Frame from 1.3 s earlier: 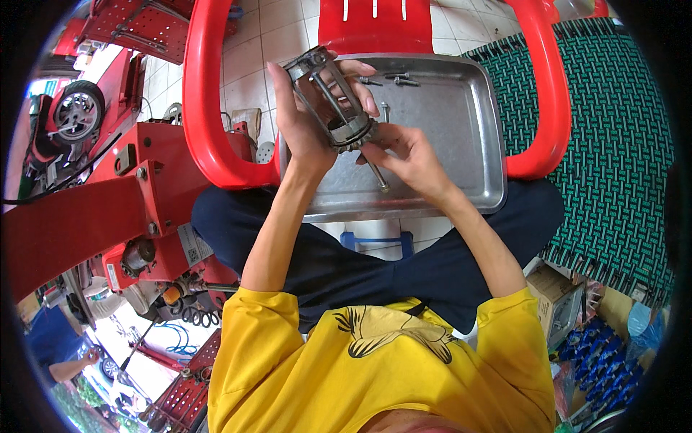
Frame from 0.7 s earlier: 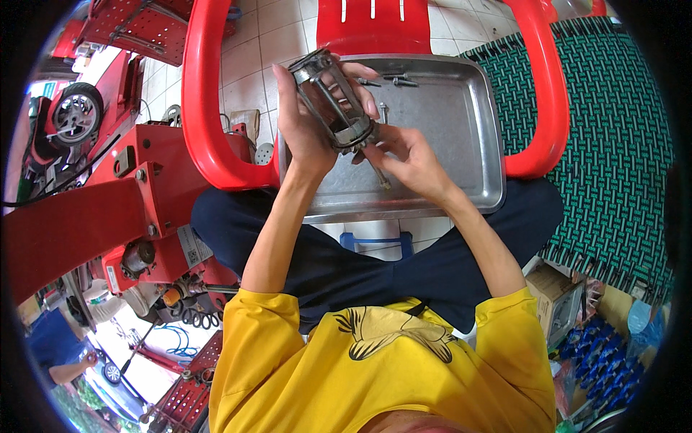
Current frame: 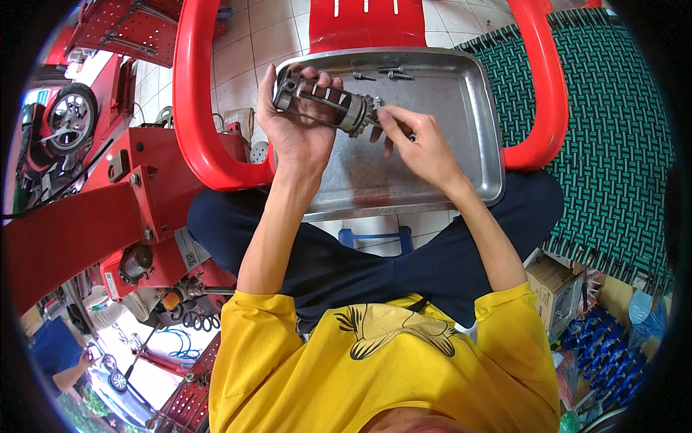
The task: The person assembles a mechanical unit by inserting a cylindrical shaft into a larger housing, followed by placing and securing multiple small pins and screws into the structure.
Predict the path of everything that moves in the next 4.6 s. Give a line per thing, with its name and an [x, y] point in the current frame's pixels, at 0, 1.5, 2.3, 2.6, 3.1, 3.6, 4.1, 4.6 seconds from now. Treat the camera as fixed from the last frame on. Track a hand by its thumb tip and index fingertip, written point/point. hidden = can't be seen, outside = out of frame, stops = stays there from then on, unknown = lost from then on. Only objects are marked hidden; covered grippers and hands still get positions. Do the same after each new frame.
cylindrical metal cage housing: [322, 103] [320, 110] [332, 102] [360, 93] [362, 140] [362, 147] [364, 151] [366, 155]
long threaded metal shaft: [390, 128] [395, 127] [403, 119] [427, 113] [418, 140] [417, 141] [418, 147] [419, 147]
left hand: [265, 70]/[298, 71] [262, 81]/[291, 83] [285, 78]/[311, 68] [344, 81]/[337, 68] [338, 164]/[334, 127] [341, 171]/[333, 137] [341, 177]/[331, 140] [343, 181]/[336, 136]
right hand: [374, 129]/[373, 125] [378, 120]/[378, 114] [384, 116]/[384, 112] [411, 105]/[410, 103] [407, 139]/[408, 134] [405, 142]/[407, 135] stops

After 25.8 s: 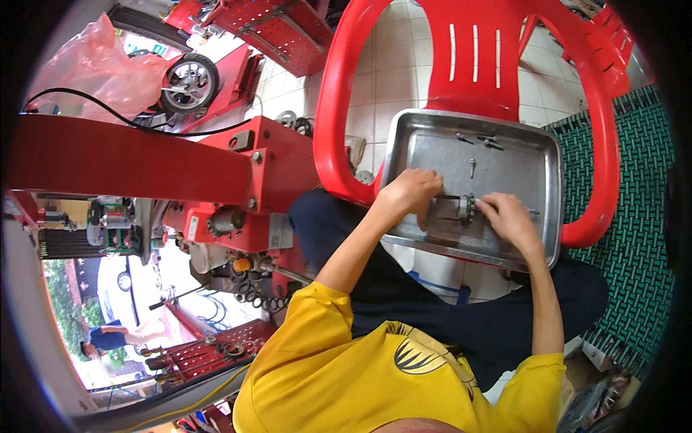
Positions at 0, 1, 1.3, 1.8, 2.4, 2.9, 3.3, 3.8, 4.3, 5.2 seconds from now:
left hand: [419, 227]/[432, 188] [414, 229]/[431, 187] [412, 231]/[432, 191] [415, 227]/[427, 191] [416, 225]/[421, 189] stops

